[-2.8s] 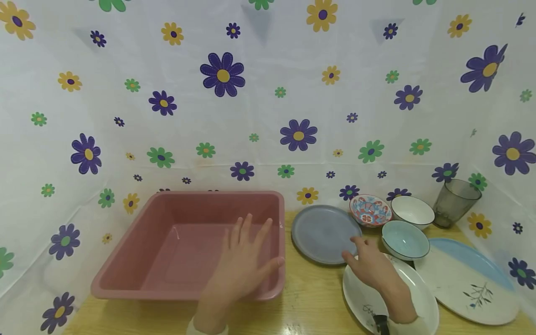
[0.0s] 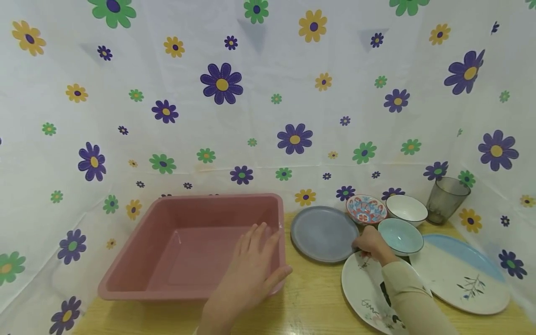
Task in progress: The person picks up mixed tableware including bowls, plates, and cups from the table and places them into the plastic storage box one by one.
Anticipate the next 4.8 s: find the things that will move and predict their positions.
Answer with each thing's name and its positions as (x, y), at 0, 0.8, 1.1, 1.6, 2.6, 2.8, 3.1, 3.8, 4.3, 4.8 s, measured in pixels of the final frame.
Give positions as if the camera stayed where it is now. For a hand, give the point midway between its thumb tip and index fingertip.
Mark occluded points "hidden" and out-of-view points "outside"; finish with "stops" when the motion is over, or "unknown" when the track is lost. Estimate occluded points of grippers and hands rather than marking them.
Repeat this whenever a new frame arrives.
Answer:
right hand: (343, 242) (340, 244) (340, 240) (338, 238) (332, 236) (331, 235) (330, 236) (335, 235) (335, 228) (341, 229)

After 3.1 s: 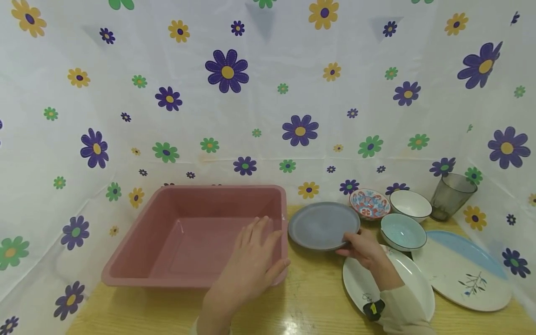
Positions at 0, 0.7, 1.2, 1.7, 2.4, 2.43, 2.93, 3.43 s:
gray-blue round plate: (324, 226) (330, 230) (330, 227) (336, 230) (341, 235) (341, 235) (355, 232) (367, 227)
left hand: (275, 241) (271, 240) (272, 239) (275, 240) (279, 242) (279, 242) (285, 247) (295, 251)
right hand: (333, 229) (337, 228) (338, 222) (344, 223) (351, 228) (352, 228) (369, 224) (380, 220)

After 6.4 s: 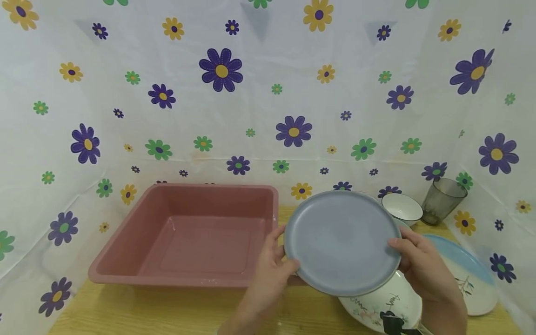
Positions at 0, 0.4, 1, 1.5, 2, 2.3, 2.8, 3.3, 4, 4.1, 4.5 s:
gray-blue round plate: (343, 243) (331, 239) (311, 233) (291, 232) (250, 221) (232, 215) (214, 211) (199, 212) (194, 218) (194, 219) (193, 223)
left hand: (285, 237) (273, 230) (252, 221) (233, 220) (198, 216) (183, 212) (169, 212) (159, 214) (169, 219) stops

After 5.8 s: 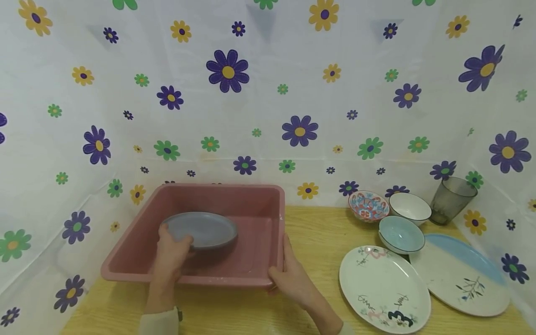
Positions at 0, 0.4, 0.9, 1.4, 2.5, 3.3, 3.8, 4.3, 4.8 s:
left hand: (176, 227) (174, 232) (173, 240) unknown

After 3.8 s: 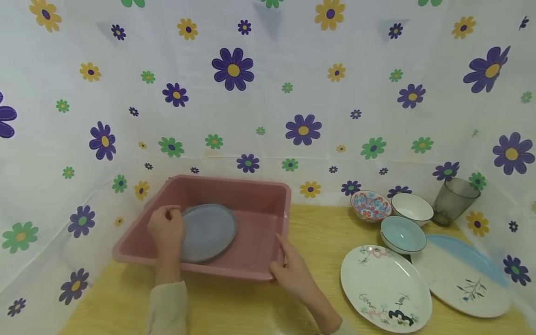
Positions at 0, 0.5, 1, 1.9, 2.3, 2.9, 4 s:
left hand: (174, 206) (178, 206) (192, 204) (209, 208) (211, 209) (213, 210) (220, 212)
right hand: (266, 242) (265, 240) (265, 240) (271, 240) (291, 238) (328, 233) (392, 255)

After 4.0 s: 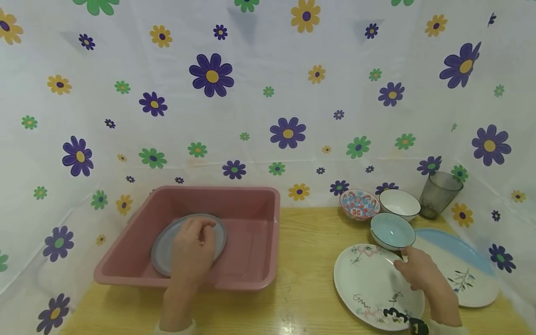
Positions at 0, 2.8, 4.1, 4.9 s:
white plate with floral pattern: (379, 287) (368, 289) (350, 279) (343, 269)
right hand: (383, 252) (385, 274) (363, 257) (352, 238)

